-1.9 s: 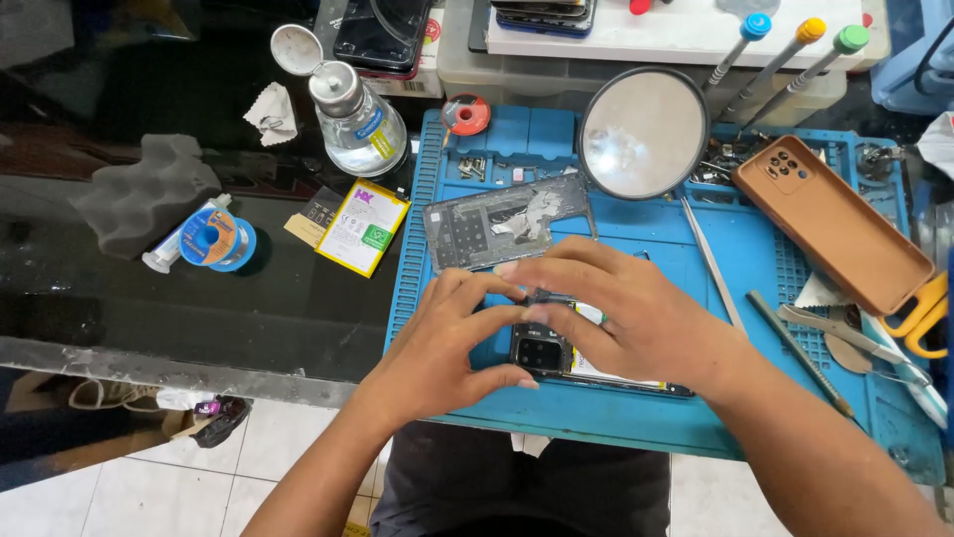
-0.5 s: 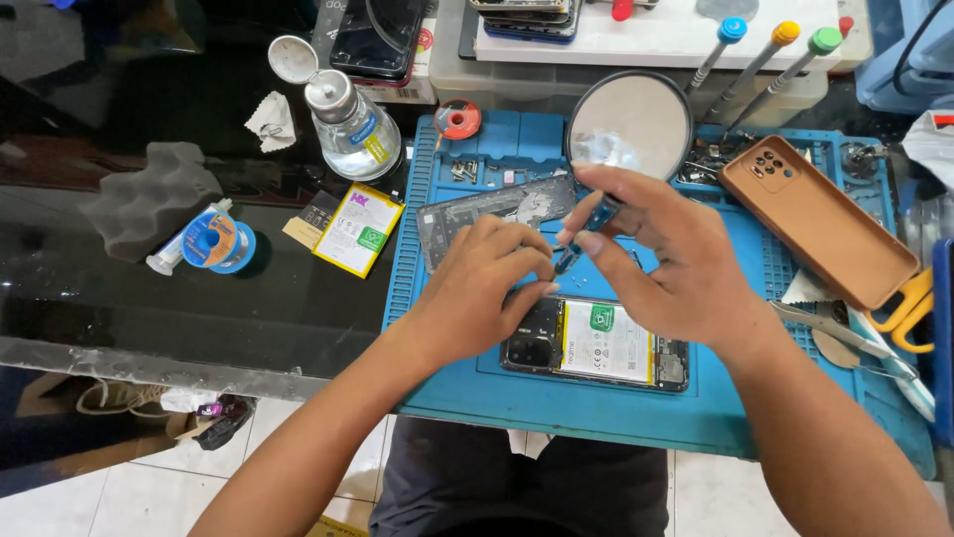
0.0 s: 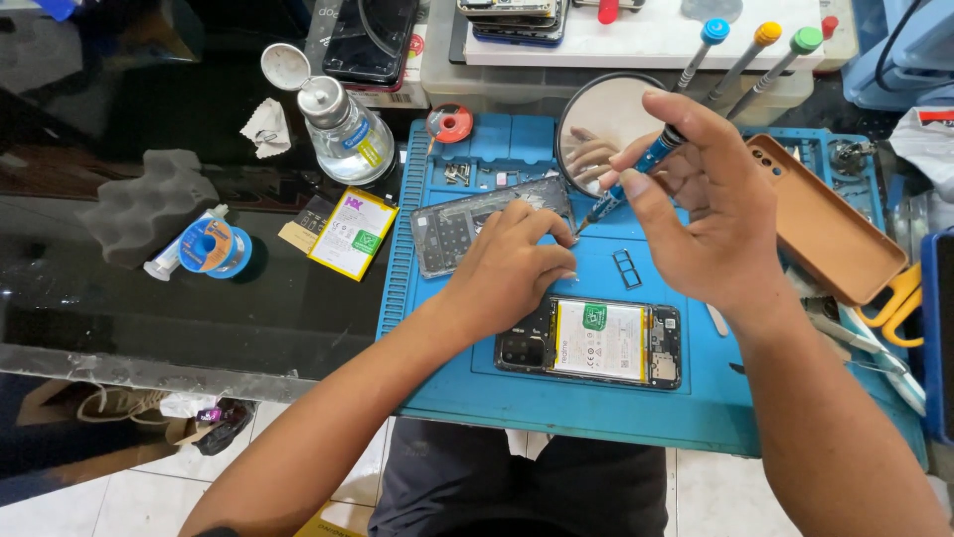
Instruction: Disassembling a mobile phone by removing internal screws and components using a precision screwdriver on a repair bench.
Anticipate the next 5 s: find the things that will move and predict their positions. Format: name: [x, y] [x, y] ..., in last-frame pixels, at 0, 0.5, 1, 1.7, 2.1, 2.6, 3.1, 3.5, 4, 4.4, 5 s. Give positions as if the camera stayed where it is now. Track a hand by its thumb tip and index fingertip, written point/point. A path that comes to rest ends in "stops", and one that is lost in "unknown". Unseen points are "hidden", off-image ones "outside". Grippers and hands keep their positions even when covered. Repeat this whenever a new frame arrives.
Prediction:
blue precision screwdriver: [634, 175] [606, 215] [553, 282] hidden hidden [547, 312] [544, 302] [541, 308] [541, 305] [545, 295] [543, 285]
left hand: [570, 267]/[566, 270] [543, 259]/[565, 247] [535, 378]/[545, 299] [535, 372]/[536, 311] stops
right hand: [629, 175]/[652, 105] [595, 222]/[609, 149] [542, 293]/[528, 250] [534, 335]/[509, 304] [549, 325]/[517, 302] [566, 308]/[528, 293] [560, 301]/[524, 274] [547, 309]/[520, 288] [550, 306]/[523, 286] [552, 307]/[524, 270] [546, 290]/[515, 267]

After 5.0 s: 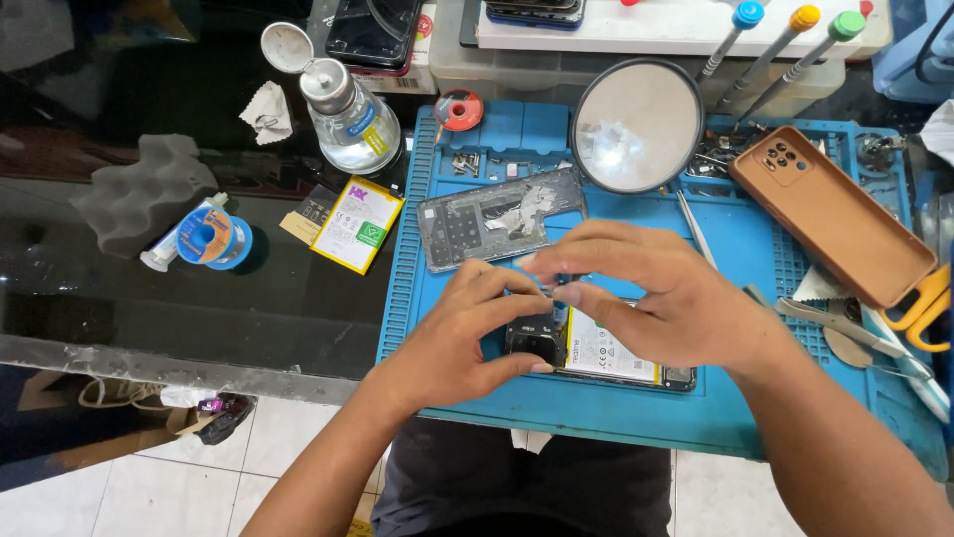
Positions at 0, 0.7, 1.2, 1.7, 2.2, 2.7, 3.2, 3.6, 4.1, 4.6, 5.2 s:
blue precision screwdriver: [562, 286] [567, 286] [567, 283] hidden hidden hidden hidden [588, 308] [671, 207] [692, 203] [691, 200]
left hand: [547, 368]/[550, 307] [548, 367]/[551, 309] [548, 367]/[550, 312] [549, 366]/[559, 308] [511, 323]/[543, 306] [520, 333]/[540, 308] [526, 332]/[549, 305] [537, 335]/[550, 310] [532, 313]/[536, 329] [545, 323]/[552, 332] [543, 322]/[547, 332]
right hand: [564, 291]/[533, 267] [568, 283]/[540, 244] [566, 285]/[535, 245] [575, 329]/[557, 293] [605, 320]/[590, 329] [612, 319]/[566, 323] [615, 320]/[580, 335] [605, 315]/[598, 309] [658, 215]/[668, 202] [674, 210]/[684, 197] [679, 204]/[688, 193]

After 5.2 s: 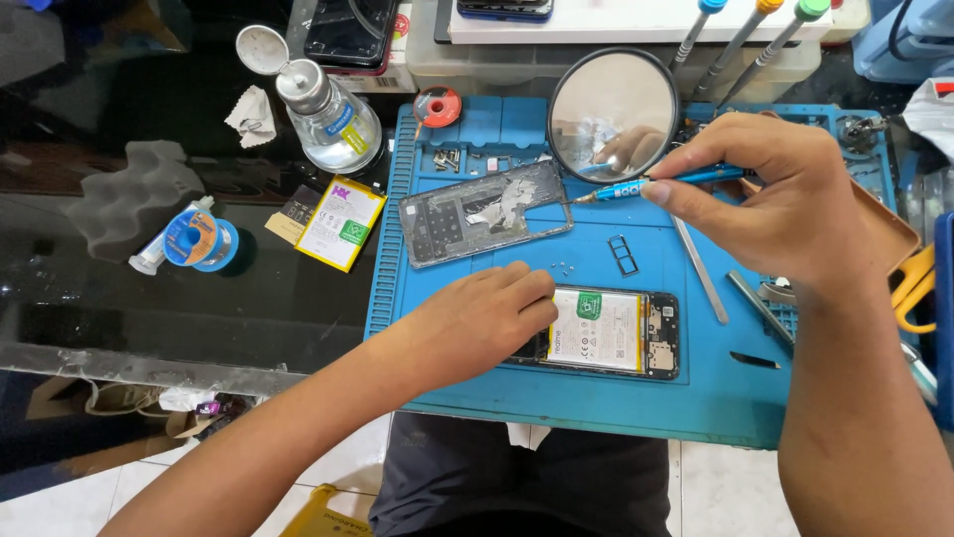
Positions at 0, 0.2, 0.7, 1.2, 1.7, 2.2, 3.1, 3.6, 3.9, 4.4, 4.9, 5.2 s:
blue precision screwdriver: [663, 183] [662, 183] [677, 168] [686, 165] [672, 172] [608, 207] [519, 280] [509, 284] [502, 290] hidden hidden hidden
left hand: [526, 313]/[530, 322] [521, 309]/[531, 317] [523, 258]/[544, 267] [545, 240]/[548, 250] [535, 206]/[548, 214] [538, 258]/[540, 262] [509, 377]/[486, 308] [511, 375]/[492, 309] [509, 373]/[490, 311] [509, 373]/[489, 309] [510, 370]/[483, 316] [507, 368]/[480, 318]
right hand: [652, 188]/[660, 176] [650, 187]/[658, 176] [663, 172]/[675, 158] [664, 172]/[673, 155] [659, 179]/[662, 162] [594, 229]/[624, 160] [506, 312]/[501, 239] [498, 311]/[487, 253] [486, 315]/[478, 259] [481, 302]/[446, 266] [475, 301]/[433, 269] [470, 300]/[433, 267]

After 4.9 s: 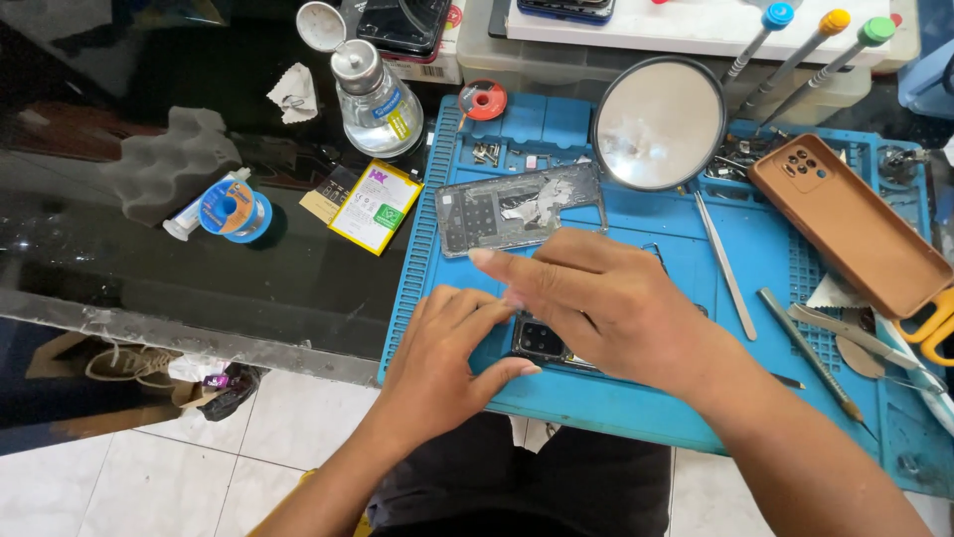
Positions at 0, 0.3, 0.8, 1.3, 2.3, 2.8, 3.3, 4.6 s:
left hand: [538, 367]/[515, 311] [534, 364]/[511, 313] [535, 363]/[512, 314] [534, 362]/[513, 311] [536, 361]/[519, 287] [538, 363]/[519, 253] [543, 360]/[520, 263] [546, 356]/[524, 270]
right hand: [519, 292]/[484, 256] [512, 292]/[484, 255] [517, 285]/[476, 243] [517, 288]/[483, 247] [527, 289]/[489, 242] [531, 277]/[496, 231] [522, 296]/[491, 242] [519, 314]/[493, 247]

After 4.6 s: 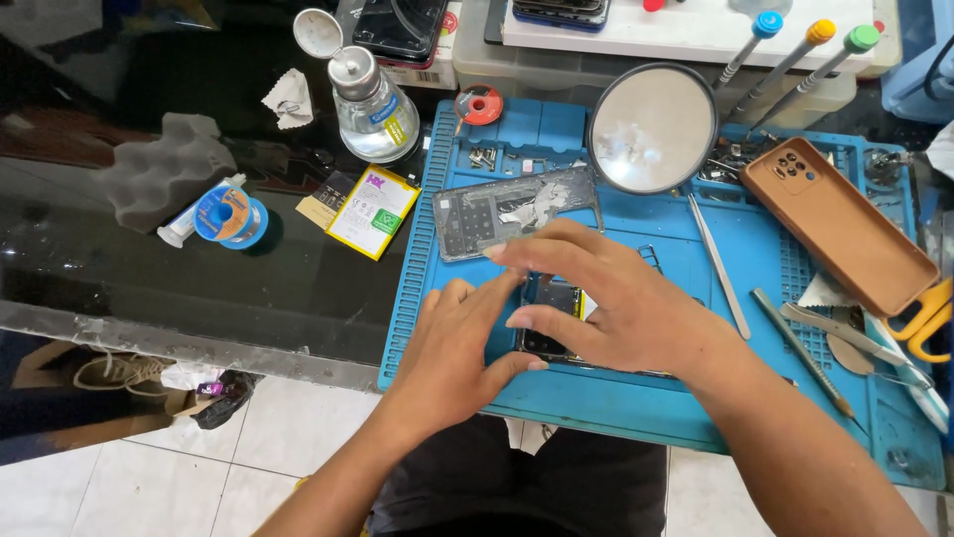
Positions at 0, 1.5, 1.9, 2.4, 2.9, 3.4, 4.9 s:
blue precision screwdriver: [528, 283] [619, 223] [653, 202] [621, 224] [563, 266] [558, 266] [726, 158]
left hand: [544, 359]/[522, 273] [510, 316]/[516, 312] [497, 315]/[512, 315] [511, 315]/[520, 315] [497, 296]/[503, 301] [506, 300]/[515, 298] [587, 247]/[592, 262]
right hand: [519, 318]/[493, 252] [616, 230]/[618, 167] [645, 206]/[658, 140] [615, 231]/[621, 165] [555, 278]/[545, 220] [549, 279]/[542, 223] [714, 152]/[775, 82]

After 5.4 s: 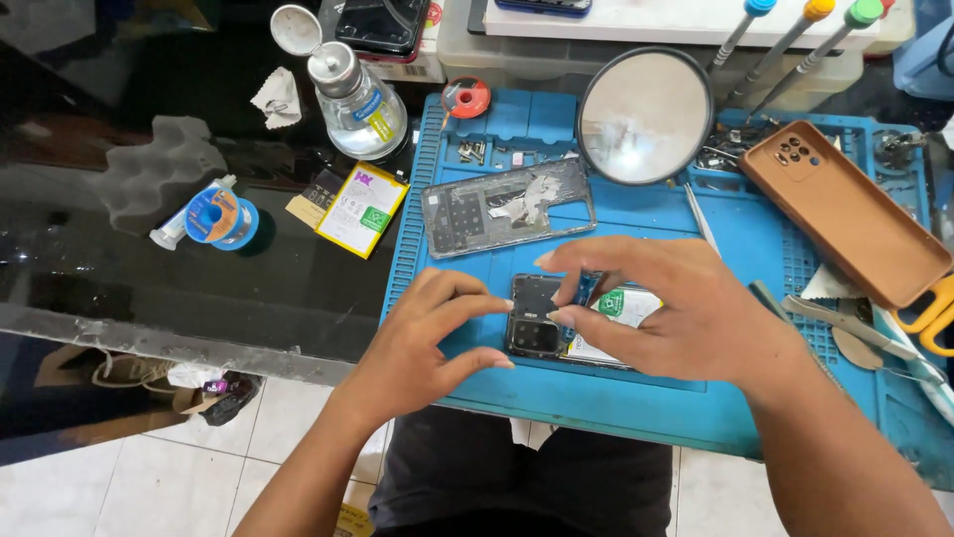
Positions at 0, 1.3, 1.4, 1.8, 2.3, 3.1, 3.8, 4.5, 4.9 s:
left hand: [508, 360]/[507, 307] [513, 360]/[511, 315] [514, 358]/[513, 313] [527, 370]/[525, 289] [523, 360]/[525, 287] stops
right hand: [563, 320]/[546, 262] [552, 362]/[526, 332] [558, 365]/[530, 334] [559, 360]/[527, 328] [565, 381]/[520, 334] [554, 378]/[515, 336] [567, 356]/[510, 332] [553, 380]/[515, 349] [568, 343]/[527, 322]

